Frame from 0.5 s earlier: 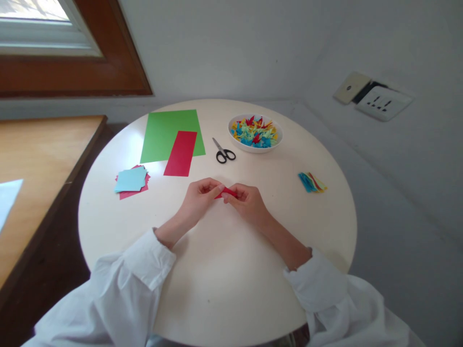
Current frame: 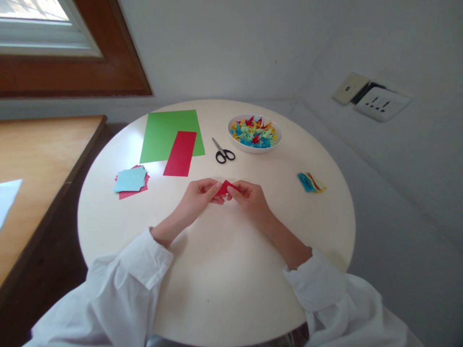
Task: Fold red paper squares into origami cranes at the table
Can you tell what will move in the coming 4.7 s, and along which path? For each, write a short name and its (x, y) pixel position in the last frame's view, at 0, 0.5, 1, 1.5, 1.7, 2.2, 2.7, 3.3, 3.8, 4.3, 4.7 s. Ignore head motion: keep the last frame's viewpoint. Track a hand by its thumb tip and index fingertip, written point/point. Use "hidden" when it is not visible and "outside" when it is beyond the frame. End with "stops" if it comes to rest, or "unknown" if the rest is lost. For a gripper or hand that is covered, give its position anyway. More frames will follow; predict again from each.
left hand: (227, 184)/(228, 192) (229, 185)/(228, 194) (229, 192)/(227, 203) (226, 193)/(226, 199) (226, 194)/(225, 200) (229, 192)/(227, 194) (229, 194)/(226, 197) (228, 192)/(222, 199) (227, 195)/(230, 189) (220, 188)/(222, 189) (217, 187)/(222, 187)
right hand: (228, 189)/(228, 197) (231, 182)/(231, 194) (232, 182)/(230, 187) (232, 183)/(230, 185) (231, 184)/(230, 186) (231, 183)/(230, 183) (230, 185)/(230, 186) (232, 182)/(233, 185) (231, 181)/(233, 178) (229, 184)/(228, 180) (227, 189)/(227, 184)

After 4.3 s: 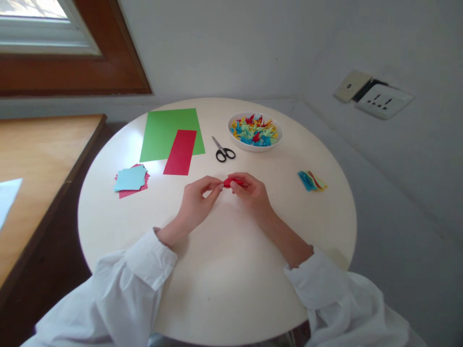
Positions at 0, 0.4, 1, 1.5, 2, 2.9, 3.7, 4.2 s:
left hand: (221, 187)/(223, 187) (218, 186)/(223, 186) (222, 188)/(223, 189) (228, 191)/(225, 194) (232, 190)/(226, 191) (231, 191)/(222, 187) (234, 190)/(229, 189) (233, 191)/(231, 194)
right hand: (230, 182)/(229, 179) (228, 188)/(228, 183) (230, 184)/(230, 185) (232, 185)/(232, 187) (233, 185)/(232, 187) (234, 185)/(233, 186) (232, 187)/(231, 188) (232, 187)/(229, 188)

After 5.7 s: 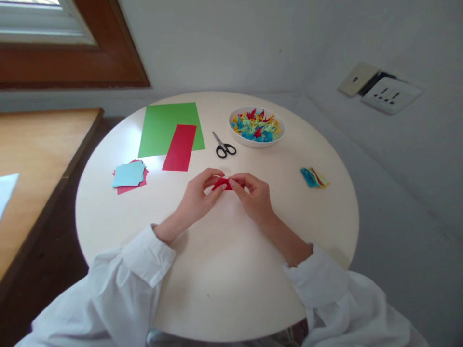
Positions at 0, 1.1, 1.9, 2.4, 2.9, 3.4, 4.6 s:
left hand: (225, 186)/(224, 178) (223, 182)/(221, 183) (224, 181)/(220, 181) (219, 185)/(224, 186) stops

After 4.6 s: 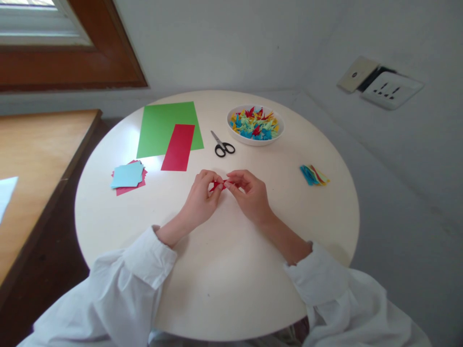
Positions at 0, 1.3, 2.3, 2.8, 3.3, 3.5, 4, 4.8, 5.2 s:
small red origami paper: (221, 186) (224, 177) (226, 178) (224, 176) (228, 182) (229, 183) (229, 184) (227, 182) (227, 180)
left hand: (220, 186)/(222, 185) (227, 182)/(218, 179) (224, 184)/(219, 178) (223, 183)/(215, 176) (219, 194)/(221, 183) stops
right hand: (225, 183)/(228, 177) (229, 183)/(224, 180) (227, 185)/(219, 188) (226, 185)/(218, 186) (228, 180)/(235, 172) (227, 181)/(234, 171) (226, 182)/(230, 185) (229, 181)/(231, 182) (230, 179)/(234, 178)

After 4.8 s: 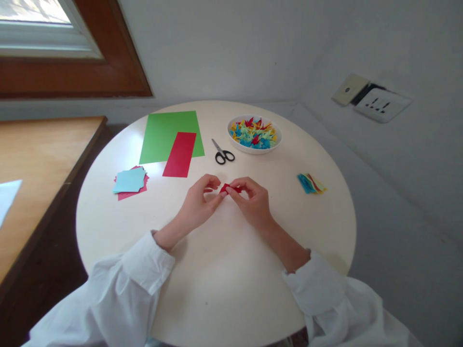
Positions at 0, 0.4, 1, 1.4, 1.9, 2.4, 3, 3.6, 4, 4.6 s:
left hand: (226, 191)/(221, 188) (226, 193)/(219, 189) (224, 192)/(222, 190) (227, 190)/(224, 189) (226, 191)/(224, 192) (228, 192)/(226, 195) (225, 197)/(225, 198) stops
right hand: (229, 188)/(231, 189) (230, 186)/(234, 185) (223, 199)/(225, 193) (226, 193)/(228, 191) (232, 193)/(231, 189) (227, 189)/(231, 192) (229, 192)/(232, 194) (228, 193)/(231, 196) stops

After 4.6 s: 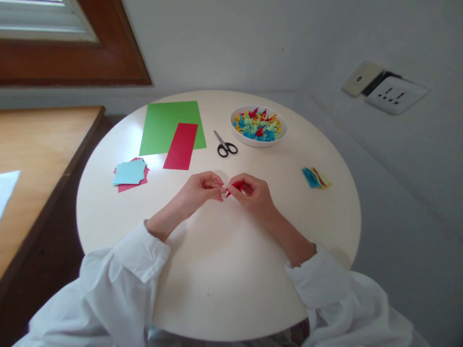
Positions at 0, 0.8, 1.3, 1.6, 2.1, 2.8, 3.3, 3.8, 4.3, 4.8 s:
left hand: (230, 192)/(225, 189) (231, 191)/(225, 189) (230, 187)/(221, 186) (231, 187)/(221, 186) (229, 186)/(220, 186) (228, 190)/(222, 188) (222, 184)/(219, 183) (227, 184)/(226, 184) (223, 182)/(226, 183) (227, 181)/(224, 186)

